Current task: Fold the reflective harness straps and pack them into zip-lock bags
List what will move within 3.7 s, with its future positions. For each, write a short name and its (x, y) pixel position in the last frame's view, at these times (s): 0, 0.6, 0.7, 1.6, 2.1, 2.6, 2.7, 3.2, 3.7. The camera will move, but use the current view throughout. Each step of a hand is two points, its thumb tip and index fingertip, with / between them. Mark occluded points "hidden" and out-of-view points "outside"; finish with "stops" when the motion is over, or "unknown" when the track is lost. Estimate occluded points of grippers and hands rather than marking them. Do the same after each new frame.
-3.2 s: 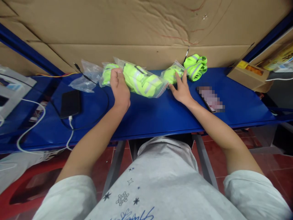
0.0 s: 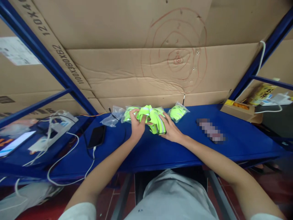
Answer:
neon reflective harness: (152, 119) (167, 132) (164, 134) (151, 127) (163, 135) (165, 133) (164, 134) (163, 134) (160, 135)
left hand: (147, 114)/(139, 111) (164, 137)/(164, 127) (164, 133)/(164, 126) (152, 123)/(154, 116) (164, 137)/(165, 127) (162, 132)/(164, 124) (163, 131)/(165, 123) (160, 129)/(159, 126) (159, 131)/(157, 128)
right hand: (158, 136)/(159, 115) (165, 119)/(165, 123) (165, 118)/(164, 123) (166, 121)/(165, 118) (168, 123)/(166, 122) (168, 120)/(168, 117) (166, 121)/(166, 119) (168, 120)/(166, 115) (160, 128)/(164, 131)

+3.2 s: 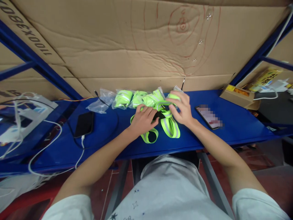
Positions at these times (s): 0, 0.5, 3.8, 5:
neon reflective harness: (161, 122) (158, 123) (124, 143) (138, 118)
left hand: (157, 116)/(156, 113) (156, 118)/(154, 115) (21, 66)/(45, 59) unknown
right hand: (168, 106)/(164, 101) (158, 115)/(162, 118) (187, 107)/(181, 108) (161, 127)/(156, 124)

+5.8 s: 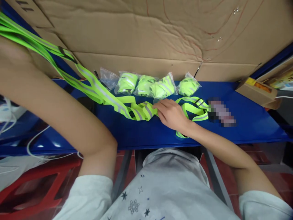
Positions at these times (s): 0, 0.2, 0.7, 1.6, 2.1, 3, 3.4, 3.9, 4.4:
neon reflective harness: (142, 111) (139, 110) (152, 109) (161, 106) (159, 106) (157, 107) (159, 107) (156, 108) (160, 111)
right hand: (158, 110)/(154, 110) (145, 104)/(146, 101) (166, 105)/(154, 100) (164, 96)/(169, 101) (171, 98)/(175, 94) (176, 96)/(173, 89) (170, 122)/(164, 116) (166, 110)/(166, 111) (180, 112)/(176, 108)

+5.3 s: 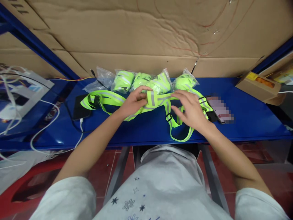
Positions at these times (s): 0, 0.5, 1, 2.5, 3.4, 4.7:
neon reflective harness: (155, 100) (157, 102) (152, 98) (149, 92) (149, 123) (148, 120)
left hand: (147, 104)/(152, 92) (149, 107)/(156, 92) (136, 93)/(142, 86) (88, 55)/(74, 42) (103, 117)/(110, 89) (65, 106)/(72, 103)
right hand: (173, 108)/(170, 97) (169, 99)/(164, 98) (162, 106)/(163, 87) (194, 69)/(195, 70) (164, 116)/(160, 114) (159, 98)/(158, 94)

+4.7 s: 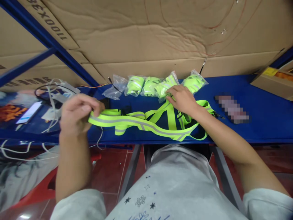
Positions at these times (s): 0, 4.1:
neon reflective harness: (158, 119) (157, 109)
right hand: (168, 98)/(166, 95) (266, 76)/(266, 74)

